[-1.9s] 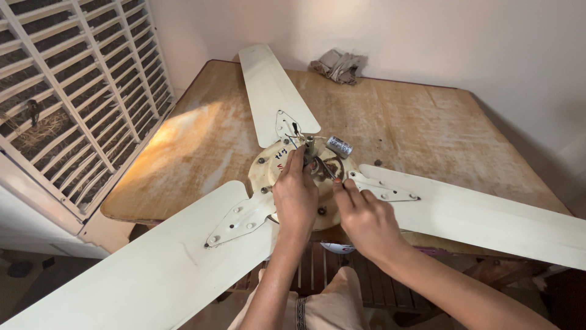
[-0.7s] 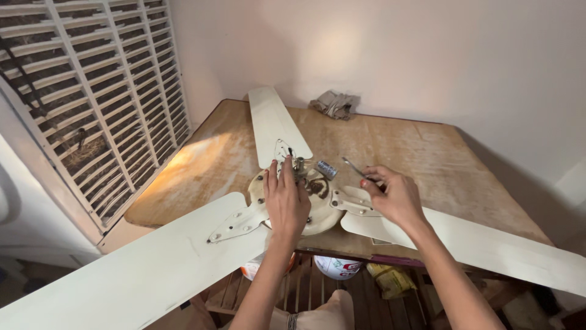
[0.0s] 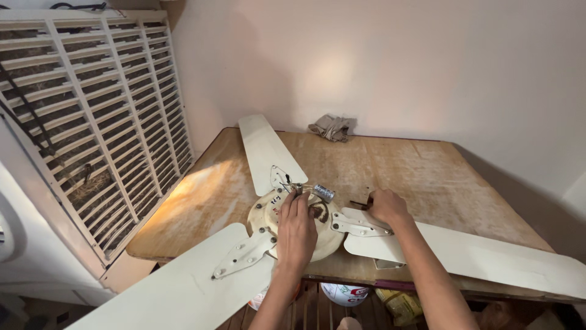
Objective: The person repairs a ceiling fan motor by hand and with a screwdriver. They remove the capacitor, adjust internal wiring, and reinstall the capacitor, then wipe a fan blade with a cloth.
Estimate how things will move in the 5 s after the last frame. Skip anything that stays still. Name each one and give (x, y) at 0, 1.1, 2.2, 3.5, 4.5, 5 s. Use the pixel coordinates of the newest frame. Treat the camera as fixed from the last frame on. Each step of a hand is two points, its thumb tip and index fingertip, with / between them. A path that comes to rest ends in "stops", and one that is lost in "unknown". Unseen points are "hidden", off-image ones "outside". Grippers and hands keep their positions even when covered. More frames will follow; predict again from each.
silver cylindrical capacitor: (323, 192) (347, 181) (328, 188) (331, 199) stops
left hand: (310, 210)/(305, 192) (313, 205)/(312, 203) (321, 198)/(320, 189) (306, 208)/(314, 193) (315, 204)/(320, 192) (312, 203)/(320, 192)
right hand: (372, 210)/(372, 204) (337, 180)/(344, 171) (335, 183)/(326, 182) (337, 212)/(330, 187) (339, 222)/(329, 198) (335, 219)/(327, 196)

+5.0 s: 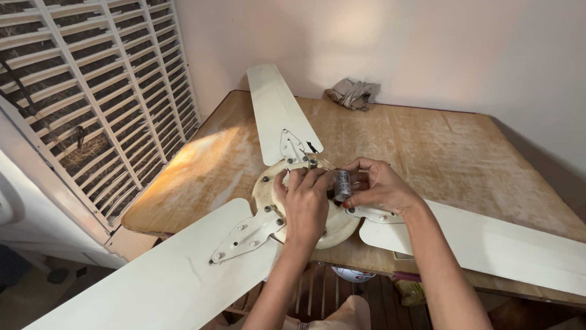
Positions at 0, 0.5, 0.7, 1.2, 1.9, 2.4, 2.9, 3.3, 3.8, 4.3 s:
silver cylindrical capacitor: (342, 185) (347, 174) (344, 169) (336, 170) (328, 187) (326, 191) stops
left hand: (321, 185)/(331, 172) (317, 189)/(326, 174) (315, 191)/(325, 173) (314, 184)/(318, 170) (309, 201)/(305, 187) stops
right hand: (347, 204)/(339, 176) (350, 190)/(349, 166) (346, 182)/(345, 162) (342, 174)/(340, 164) (332, 197)/(329, 174) (328, 204)/(332, 184) (325, 203)/(334, 184) stops

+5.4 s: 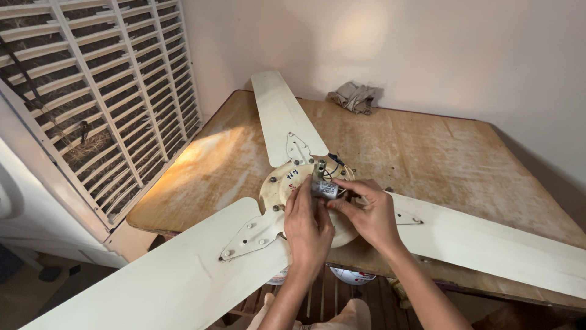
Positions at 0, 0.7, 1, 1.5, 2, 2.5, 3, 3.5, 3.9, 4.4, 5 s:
left hand: (318, 204)/(307, 176) (319, 210)/(306, 177) (319, 212)/(306, 178) (321, 213)/(310, 177) (317, 212)/(307, 178) (315, 212)/(307, 177) (316, 210)/(311, 175) (318, 207)/(293, 174) (314, 200)/(307, 174) (318, 189)/(309, 176) (318, 196)/(316, 176)

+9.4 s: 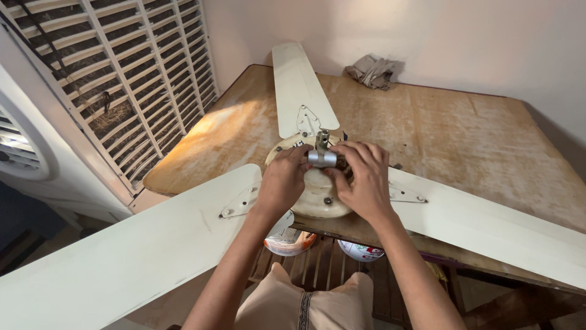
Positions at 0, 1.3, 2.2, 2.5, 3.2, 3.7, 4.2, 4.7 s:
right hand: (332, 171)/(334, 150) (334, 167)/(332, 148) (338, 169)/(336, 148) (339, 169)/(334, 149) (343, 169)/(336, 149) (335, 171)/(335, 149) (349, 169)/(340, 146) (338, 168)/(336, 146)

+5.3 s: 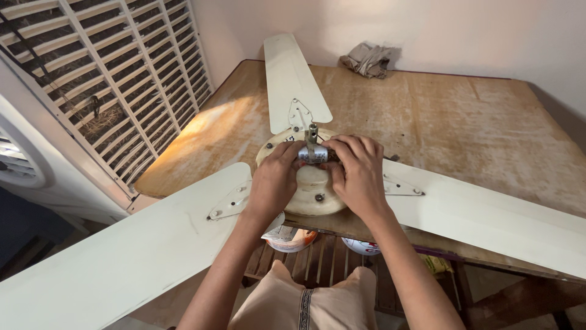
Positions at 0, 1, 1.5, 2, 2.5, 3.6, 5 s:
left hand: (299, 163)/(304, 143) (304, 165)/(298, 138) (306, 169)/(298, 140) (308, 170)/(300, 142) (309, 171)/(301, 143) (312, 174)/(303, 147) (384, 198)/(362, 173)
right hand: (333, 164)/(327, 144) (329, 166)/(327, 143) (334, 165)/(325, 145) (328, 156)/(338, 137) (374, 148)/(382, 132) (360, 150)/(352, 147) (375, 148)/(390, 161)

